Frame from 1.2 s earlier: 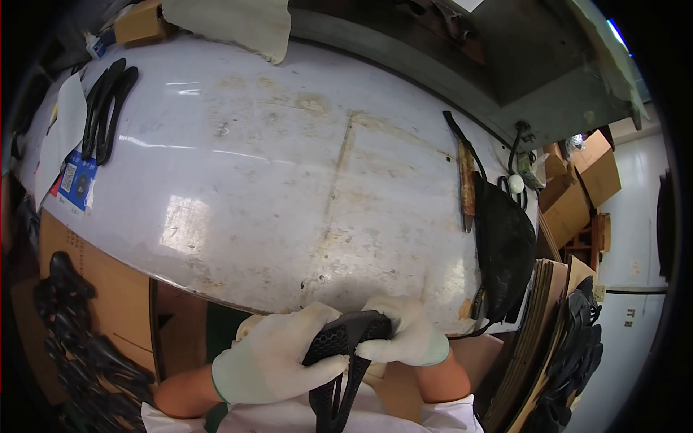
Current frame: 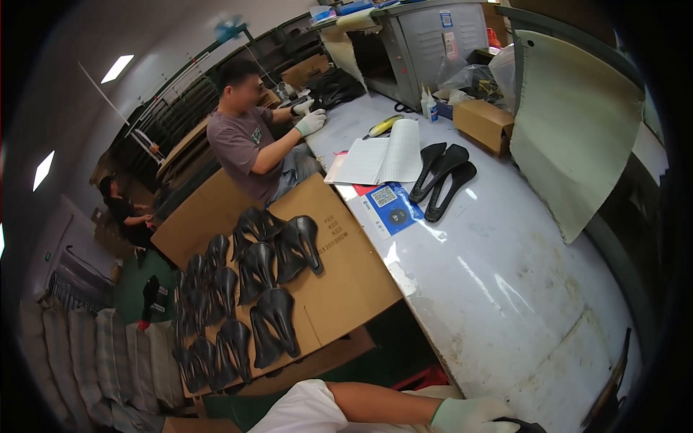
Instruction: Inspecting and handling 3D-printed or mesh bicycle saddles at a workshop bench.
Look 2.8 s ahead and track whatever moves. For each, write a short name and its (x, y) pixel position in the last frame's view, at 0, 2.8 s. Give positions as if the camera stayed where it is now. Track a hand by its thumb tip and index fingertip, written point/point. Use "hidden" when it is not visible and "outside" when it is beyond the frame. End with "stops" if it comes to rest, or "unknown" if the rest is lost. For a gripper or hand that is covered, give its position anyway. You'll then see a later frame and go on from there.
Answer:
left hand: outside (461, 248)/(462, 234)

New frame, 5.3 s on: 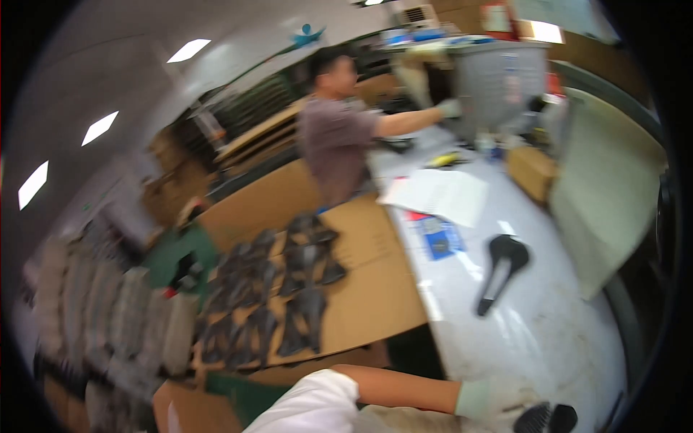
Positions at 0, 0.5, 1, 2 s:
black split mesh saddle pad: (545, 421) outside hidden (547, 387)

